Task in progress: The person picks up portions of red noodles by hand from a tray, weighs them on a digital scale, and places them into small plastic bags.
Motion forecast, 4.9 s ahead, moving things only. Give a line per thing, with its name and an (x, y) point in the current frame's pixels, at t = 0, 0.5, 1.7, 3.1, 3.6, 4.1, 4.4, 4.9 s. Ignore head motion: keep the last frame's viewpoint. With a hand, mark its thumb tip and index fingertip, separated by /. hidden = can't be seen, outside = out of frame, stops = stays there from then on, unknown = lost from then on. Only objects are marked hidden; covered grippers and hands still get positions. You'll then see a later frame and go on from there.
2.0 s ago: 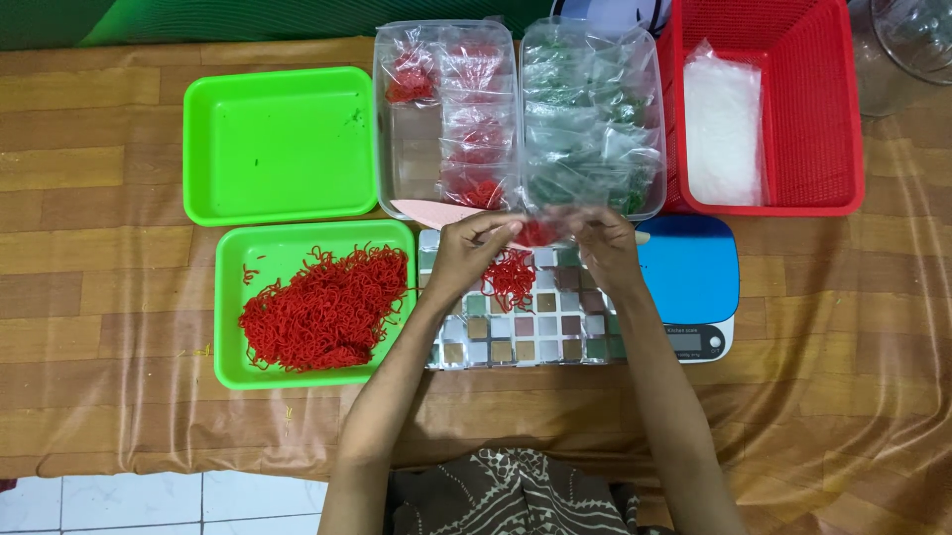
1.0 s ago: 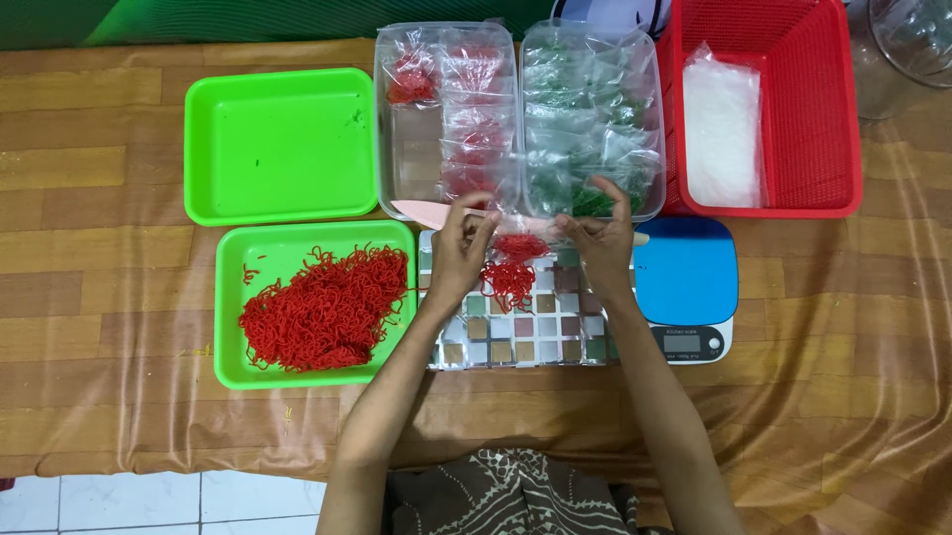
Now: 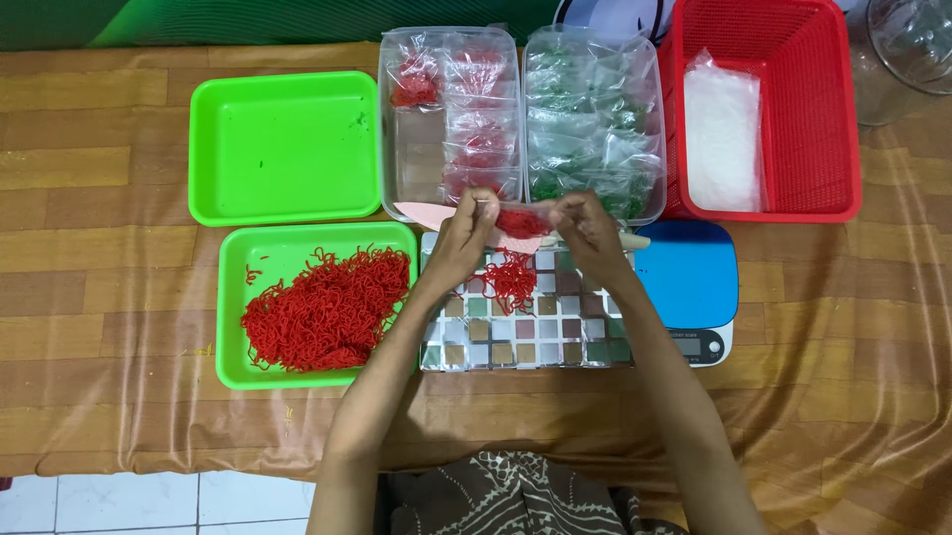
small clear bag filled with red noodles: (522, 223) (511, 213) (417, 128) (427, 107) (412, 108) stops
left hand: (491, 206)/(494, 209) (483, 195)/(476, 189) (400, 106)/(403, 106) (431, 124)/(410, 81) (443, 276)/(453, 245) (487, 286)/(497, 252) (473, 277)/(483, 250) (360, 327)/(330, 254)
right hand: (553, 217)/(556, 210) (547, 199)/(548, 193) (523, 164)/(526, 155) (525, 178)/(526, 168) (537, 292)/(516, 252) (515, 300)/(513, 256) (492, 311)/(491, 270) (520, 292)/(516, 277)

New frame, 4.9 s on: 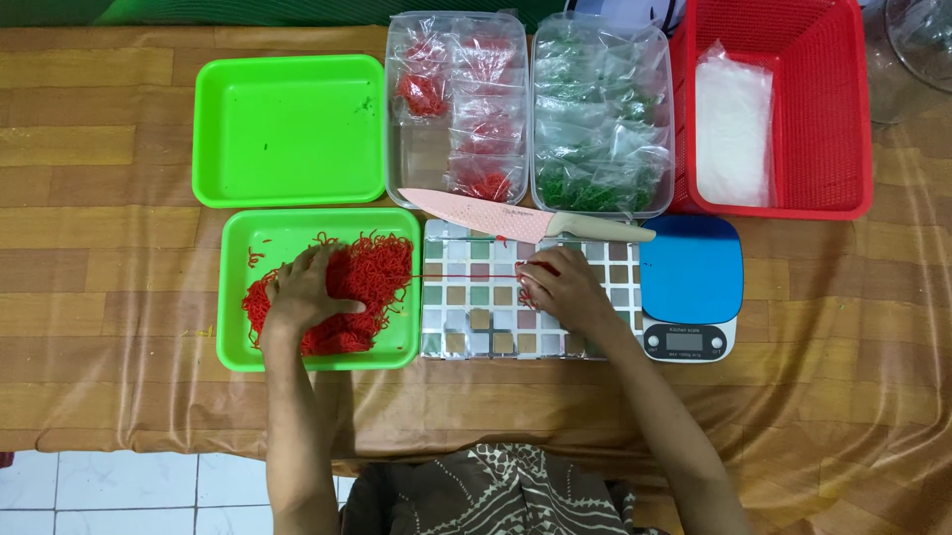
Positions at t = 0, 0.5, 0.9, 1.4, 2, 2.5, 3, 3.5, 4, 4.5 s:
small clump of red noodles: hidden hidden hidden (359, 271) (396, 264) (452, 268) (512, 265) hidden hidden hidden
left hand: (364, 316)/(335, 242) (359, 290)/(348, 262) (390, 308)/(369, 243) (362, 289)/(363, 258) (409, 274)/(411, 255) (457, 279)/(464, 261) (527, 275)/(525, 257) (437, 284)/(448, 258) (482, 280)/(495, 265) (448, 256)/(475, 230)
right hand: (526, 285)/(522, 270) (551, 263)/(550, 250) (554, 261)/(554, 249) (555, 261)/(554, 249) (555, 261)/(554, 250) (556, 262)/(554, 250) (556, 261)/(555, 250) (539, 284)/(542, 261) (536, 283)/(534, 267) (560, 265)/(554, 251)

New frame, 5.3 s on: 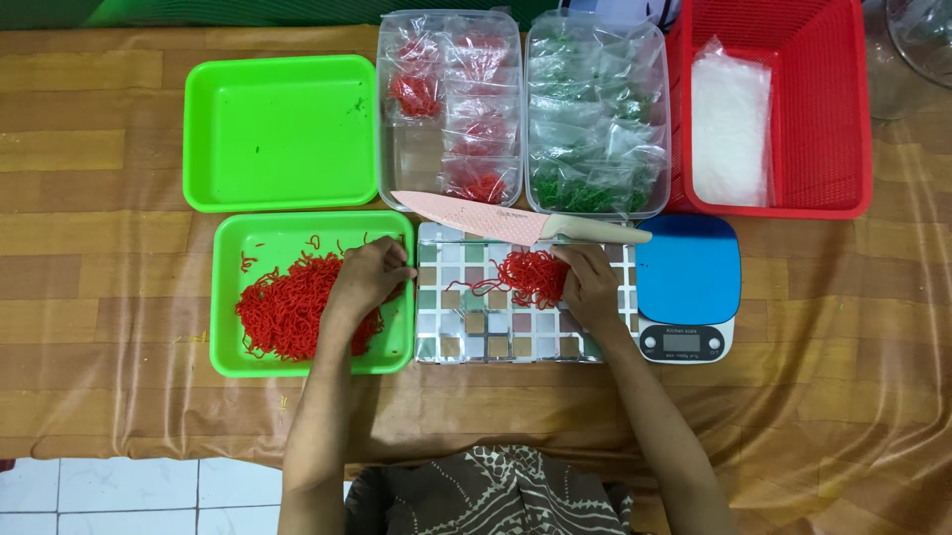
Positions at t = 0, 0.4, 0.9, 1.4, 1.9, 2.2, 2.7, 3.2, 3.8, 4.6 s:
pinch of red noodles: hidden hidden hidden hidden hidden (384, 263) (363, 248) (420, 257) hidden hidden
left hand: (415, 272)/(404, 260) (413, 290)/(414, 263) (414, 276)/(416, 266) (369, 254)/(365, 246) (403, 283)/(386, 235) (397, 278)/(391, 251) (375, 260)/(375, 239) (428, 268)/(428, 252) (495, 291)/(506, 247) (513, 298)/(516, 256)
right hand: (575, 265)/(556, 249) (575, 265)/(556, 250) (574, 267)/(556, 251) (574, 266)/(556, 251) (583, 265)/(563, 248) (591, 260)/(571, 242) (597, 255)/(580, 242) (596, 254)/(579, 242) (595, 257)/(578, 241) (533, 301)/(530, 254)

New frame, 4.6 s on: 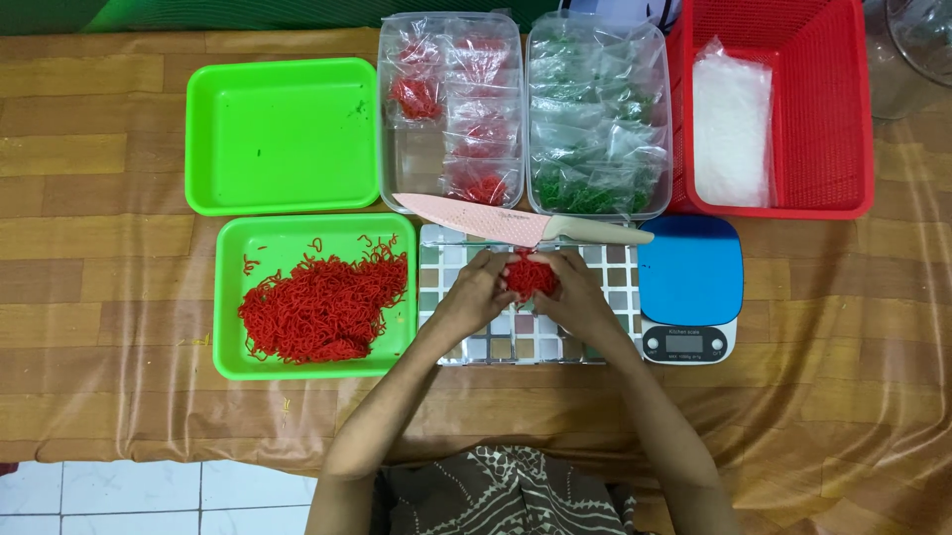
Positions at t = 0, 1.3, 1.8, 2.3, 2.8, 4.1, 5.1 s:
portion of red noodles: (530, 278) (529, 271) (614, 257) (710, 250) (682, 261) stops
left hand: (514, 298)/(517, 257) (481, 251)/(475, 233) stops
right hand: (534, 302)/(530, 255) (527, 289)/(527, 257) (606, 275)/(611, 242) (698, 261)/(714, 234) (686, 266)/(697, 240) (700, 259)/(708, 240) (737, 256)/(740, 246)

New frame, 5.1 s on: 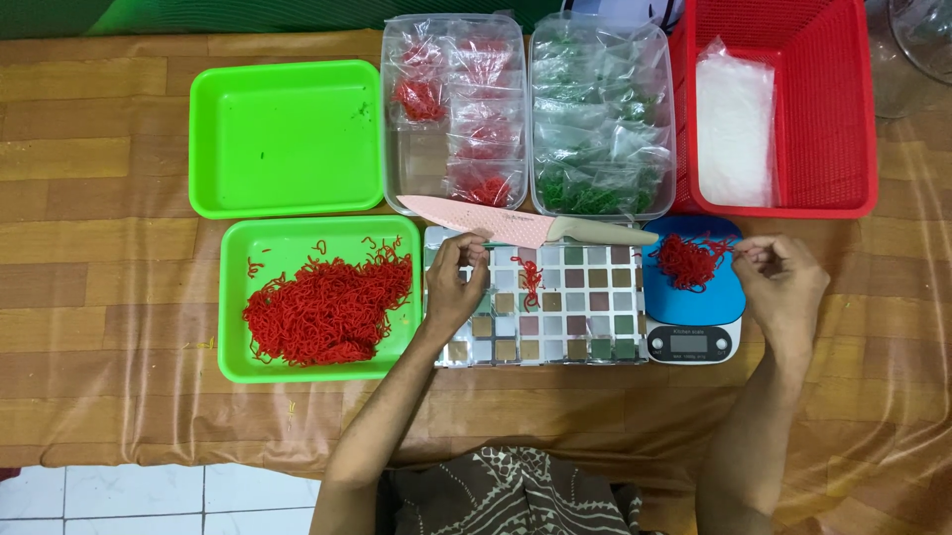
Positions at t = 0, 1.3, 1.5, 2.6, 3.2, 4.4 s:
pinch of red noodles: (729, 248) (552, 277) (528, 276) stops
right hand: (741, 255)/(744, 244) (554, 297)/(549, 256) (535, 296)/(529, 255) (716, 161)/(740, 150) (717, 165)/(730, 168) (790, 139)/(800, 136)

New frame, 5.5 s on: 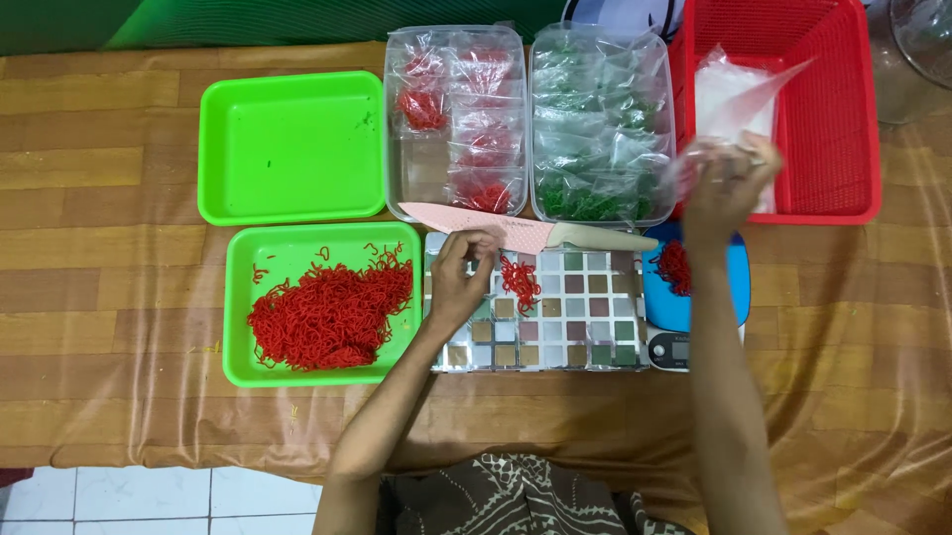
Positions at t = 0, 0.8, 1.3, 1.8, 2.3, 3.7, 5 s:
empty clear plastic bag: (729, 126) (507, 202) (496, 209) (504, 201) (500, 204) (488, 202) (499, 208)
left hand: (490, 251)/(490, 240) (493, 193)/(463, 161) (553, 278)/(548, 235) (536, 246)/(530, 220) (533, 240)/(518, 213) (525, 243)/(521, 232) (528, 247)/(524, 211)
right hand: (721, 150)/(743, 136) (562, 221)/(580, 200) (553, 235)/(566, 219) (564, 231)/(575, 211) (550, 235)/(573, 210) (547, 238)/(546, 237) (541, 240)/(542, 210)

